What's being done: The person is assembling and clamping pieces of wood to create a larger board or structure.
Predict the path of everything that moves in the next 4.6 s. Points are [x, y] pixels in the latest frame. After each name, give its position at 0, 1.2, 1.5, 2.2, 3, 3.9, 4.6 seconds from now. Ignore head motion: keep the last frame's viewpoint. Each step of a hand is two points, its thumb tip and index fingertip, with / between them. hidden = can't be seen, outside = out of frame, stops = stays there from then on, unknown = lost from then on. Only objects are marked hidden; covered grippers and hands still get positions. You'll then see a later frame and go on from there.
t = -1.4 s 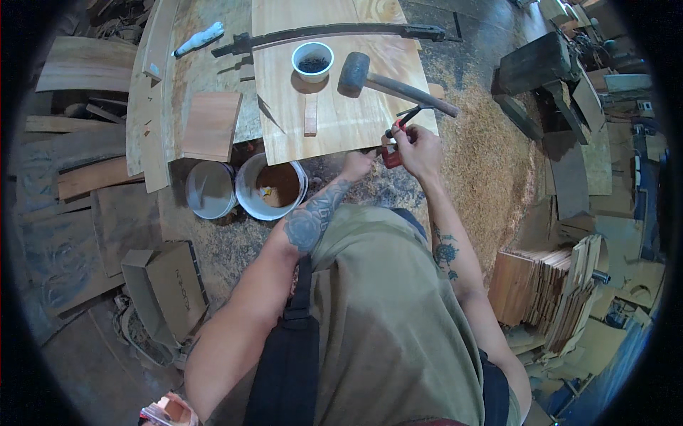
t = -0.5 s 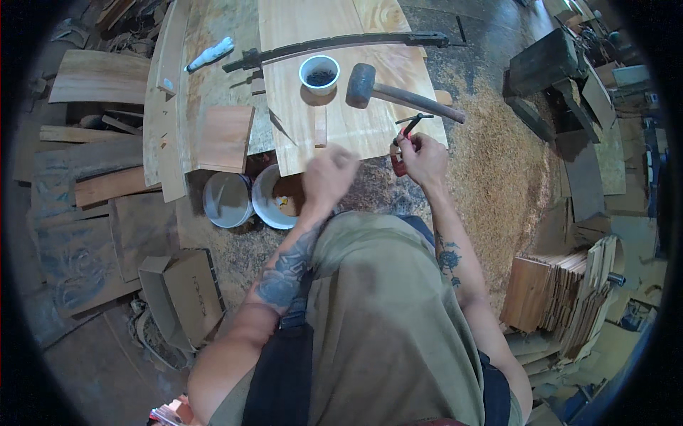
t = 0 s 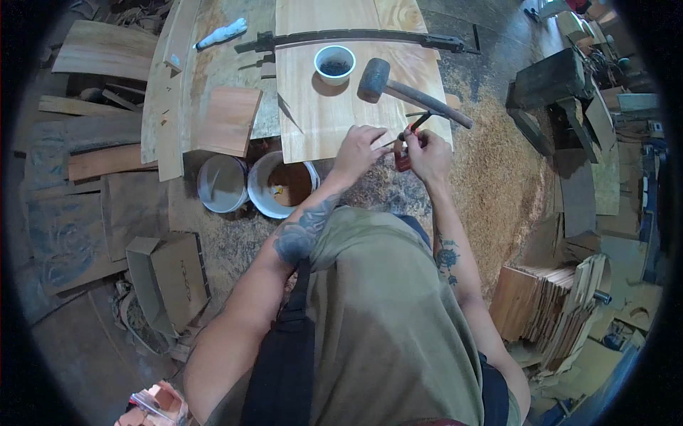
red C-clamp: [403, 150] [407, 148] [405, 151] [408, 155] [420, 147] [415, 147] [422, 151]
small rectangular wood block: [384, 144] [394, 142] [394, 142] [396, 143] [398, 143] [395, 142] [404, 145]
left hand: [385, 151]/[384, 132] [391, 138]/[401, 147] [392, 140]/[396, 145] [393, 141]/[399, 148] [385, 141]/[387, 149] [388, 138]/[393, 142] [392, 143]/[394, 149]
right hand: [407, 133]/[414, 142] [409, 135]/[417, 139] [409, 135]/[415, 140] [415, 136]/[418, 145] [430, 126]/[440, 107] [425, 112]/[447, 138] [457, 143]/[448, 119]

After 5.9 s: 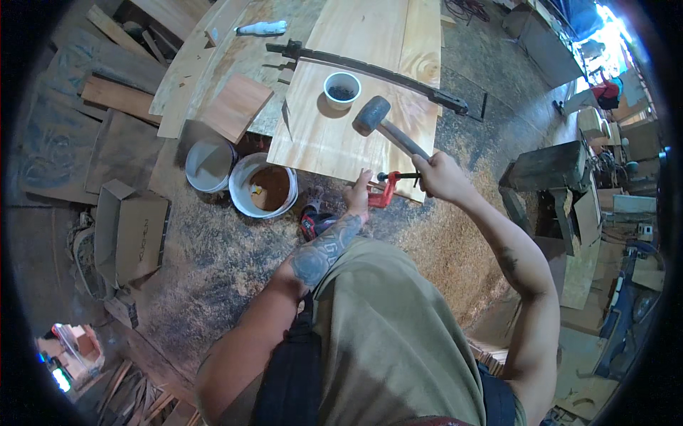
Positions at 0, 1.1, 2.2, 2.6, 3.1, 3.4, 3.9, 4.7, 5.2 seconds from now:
red C-clamp: [390, 187] [374, 186] [386, 187] [383, 187] [386, 189] [386, 191] [390, 190] [394, 190] [387, 190]
right hand: [413, 163]/[427, 174] [381, 207]/[382, 198] [387, 194]/[380, 186] [382, 190]/[374, 189] [384, 195]/[377, 188] [394, 218]/[393, 211] [387, 189]/[387, 176] [416, 188]/[423, 158] [400, 182]/[393, 166]

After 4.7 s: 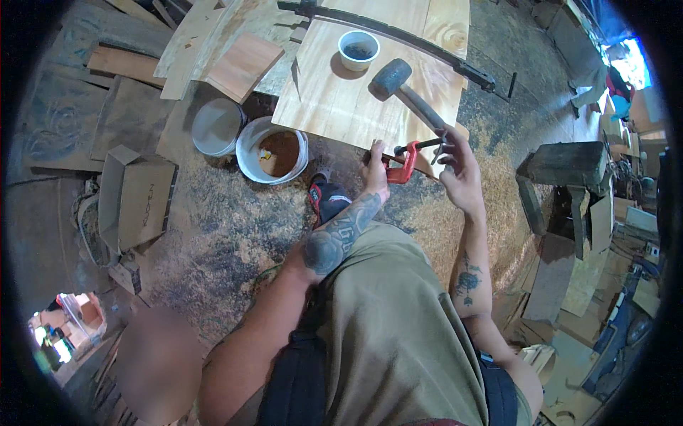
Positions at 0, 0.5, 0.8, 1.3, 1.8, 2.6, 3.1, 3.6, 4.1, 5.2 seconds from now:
red C-clamp: [409, 162] [401, 161] [405, 161] [411, 160] [411, 162] [409, 164] [398, 170] [399, 173] [397, 173] [402, 163]
right hand: [434, 162]/[444, 129] [416, 153]/[410, 134] [433, 153]/[438, 125] [437, 135]/[446, 156] [431, 118]/[444, 138] [442, 132]/[441, 158] [398, 178]/[399, 159] [398, 181]/[397, 160] [402, 178]/[401, 151] [414, 146]/[435, 156]

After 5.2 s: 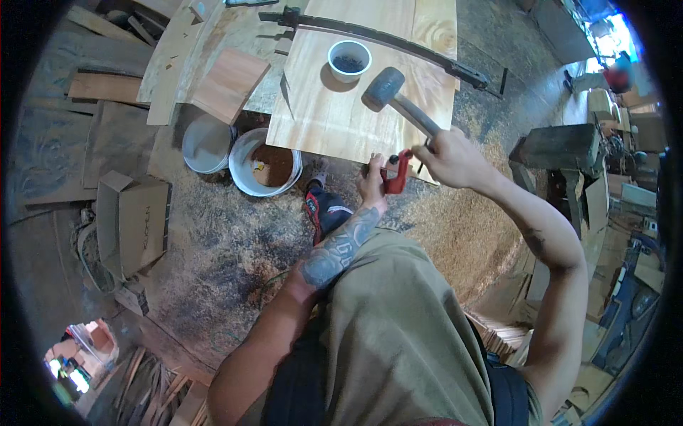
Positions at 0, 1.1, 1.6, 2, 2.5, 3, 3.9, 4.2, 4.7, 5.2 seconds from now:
right hand: [416, 160]/[435, 167] [442, 169]/[436, 138] [403, 175]/[395, 157] [402, 175]/[394, 159] [438, 159]/[441, 124] [418, 168]/[440, 176] [407, 155]/[423, 182] [416, 168]/[423, 144] [427, 168]/[424, 157] [419, 171]/[430, 163]

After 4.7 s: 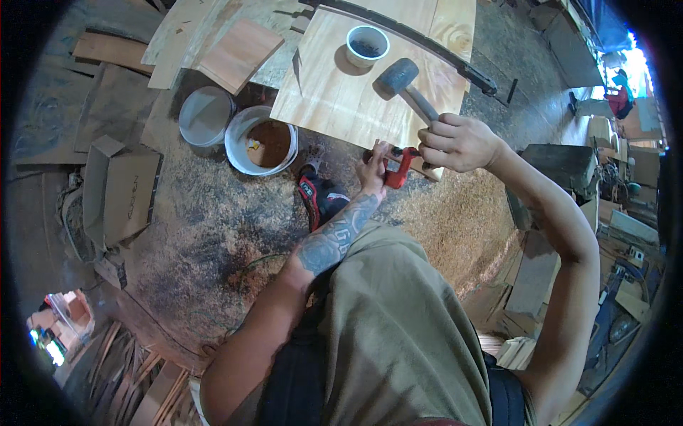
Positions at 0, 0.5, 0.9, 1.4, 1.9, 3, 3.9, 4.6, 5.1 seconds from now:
small rectangular wood block: [394, 150] [392, 150] [389, 159] [388, 176] [391, 160] stops
left hand: [381, 145]/[382, 144] [379, 145]/[382, 149] [372, 160]/[386, 166] [372, 180]/[375, 179] [359, 210]/[358, 199] [418, 171]/[401, 173] [421, 146]/[377, 174] [433, 153]/[391, 171] [415, 205]/[376, 178]
right hand: [431, 161]/[430, 149] [423, 162]/[434, 156] [418, 169]/[426, 160] [412, 171]/[424, 183] [417, 179]/[431, 168] [431, 160]/[410, 151] [402, 167]/[389, 159] [422, 173]/[410, 154] [458, 133]/[453, 122]

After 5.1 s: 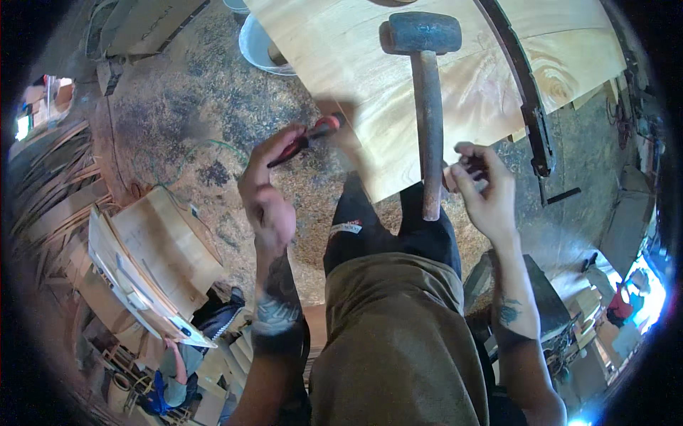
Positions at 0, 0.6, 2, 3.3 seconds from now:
red C-clamp: [309, 133] [325, 110] [268, 133] hidden
left hand: [265, 190]/[280, 124] [289, 126]/[313, 100] [228, 125]/[258, 124] [326, 130]/[308, 117]
right hand: [456, 168]/[463, 152] [406, 125]/[429, 71] [280, 165]/[281, 127] [329, 167]/[308, 152]

